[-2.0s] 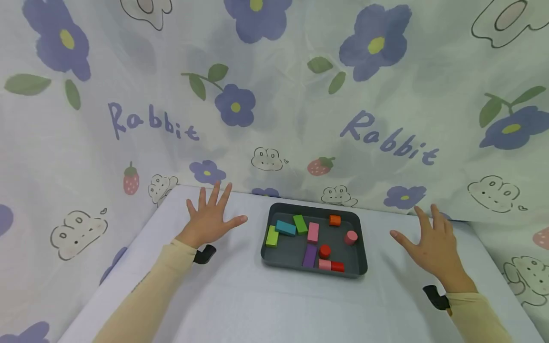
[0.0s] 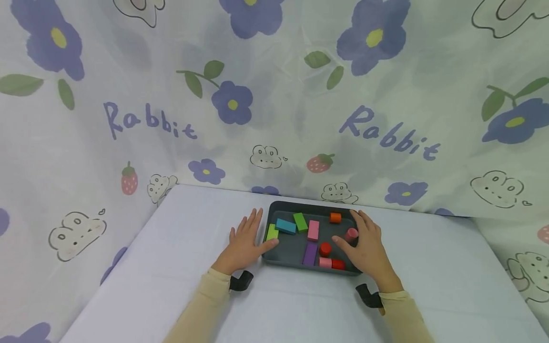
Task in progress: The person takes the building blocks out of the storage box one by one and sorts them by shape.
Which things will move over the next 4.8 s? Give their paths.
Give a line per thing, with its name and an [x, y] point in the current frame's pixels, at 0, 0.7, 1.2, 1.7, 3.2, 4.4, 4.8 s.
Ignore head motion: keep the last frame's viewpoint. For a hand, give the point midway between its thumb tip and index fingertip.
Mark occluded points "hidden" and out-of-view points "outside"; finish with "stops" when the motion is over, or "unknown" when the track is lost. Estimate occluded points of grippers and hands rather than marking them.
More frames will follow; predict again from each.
red cylinder block: [325, 250] [325, 250] [325, 250] [325, 250] [334, 240] [359, 224] [366, 224]
right hand: [335, 226] [323, 237] [319, 242] [317, 248] [324, 243] [350, 225] [357, 224]

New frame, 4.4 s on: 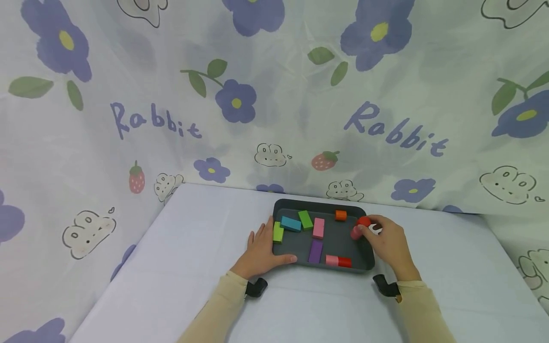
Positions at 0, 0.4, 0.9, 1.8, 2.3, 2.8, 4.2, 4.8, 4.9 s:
red cylinder block: [365, 222] [371, 221] [377, 220] [381, 222] [381, 224] [381, 224] [377, 227] stops
right hand: [355, 223] [363, 221] [370, 220] [374, 223] [373, 225] [373, 227] [366, 219] [354, 224] [353, 225]

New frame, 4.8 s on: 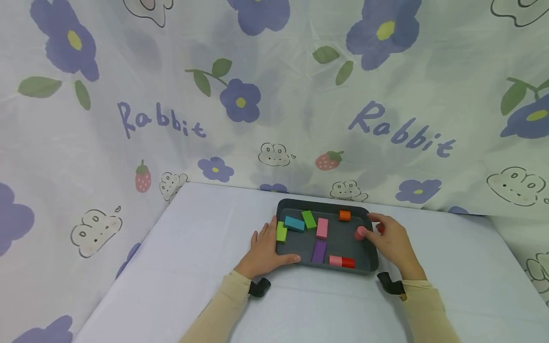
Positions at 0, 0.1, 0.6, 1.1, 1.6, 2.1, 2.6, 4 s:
pink cylinder block: [360, 233] [360, 233] [360, 233] [362, 232] [362, 232] [364, 229] [367, 225] [387, 222]
right hand: [358, 224] [357, 225] [355, 230] [355, 234] [355, 233] [357, 230] [359, 227] [380, 222]

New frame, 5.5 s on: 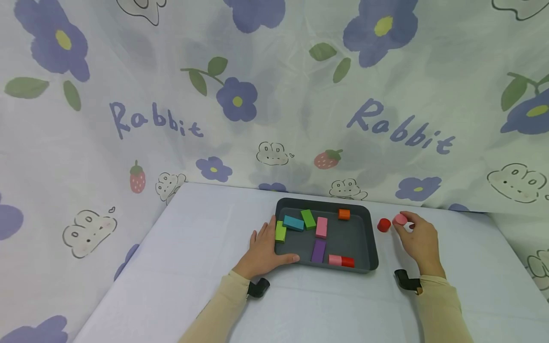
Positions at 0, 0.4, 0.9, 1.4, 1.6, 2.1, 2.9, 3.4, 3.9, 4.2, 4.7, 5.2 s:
right hand: [392, 219] [393, 223] [391, 225] [392, 226] [392, 225] [394, 221] [376, 216] [363, 208] [350, 205] [343, 205] [335, 210] [333, 215]

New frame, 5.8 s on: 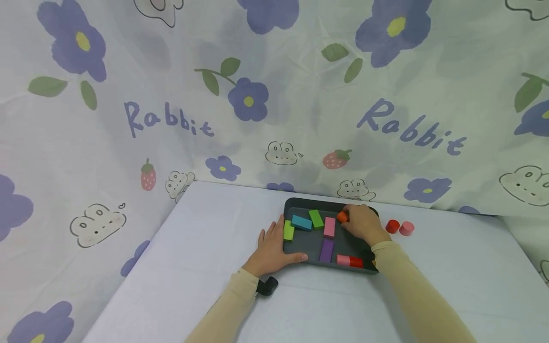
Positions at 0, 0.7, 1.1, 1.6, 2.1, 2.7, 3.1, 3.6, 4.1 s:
orange cylinder block: [342, 217] [350, 218] [358, 217] [367, 216] [376, 219] [389, 221] [398, 221] [404, 220] [413, 220]
right hand: [335, 219] [343, 218] [351, 218] [358, 217] [368, 220] [380, 223] [389, 223] [396, 222] [405, 219]

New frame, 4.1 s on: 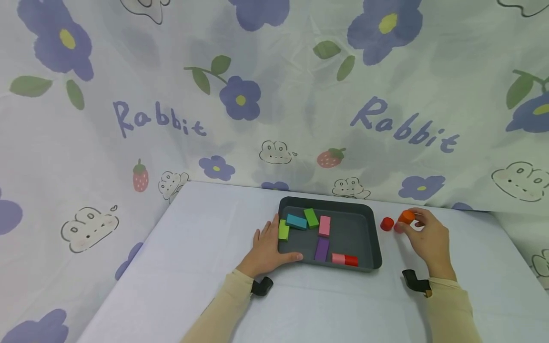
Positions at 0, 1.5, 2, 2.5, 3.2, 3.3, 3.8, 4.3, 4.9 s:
orange cylinder block: [407, 217] [419, 221] [417, 224] stops
right hand: [399, 217] [413, 223] [411, 226] [410, 228] [409, 230] [408, 229] [410, 224] [401, 217] [375, 227]

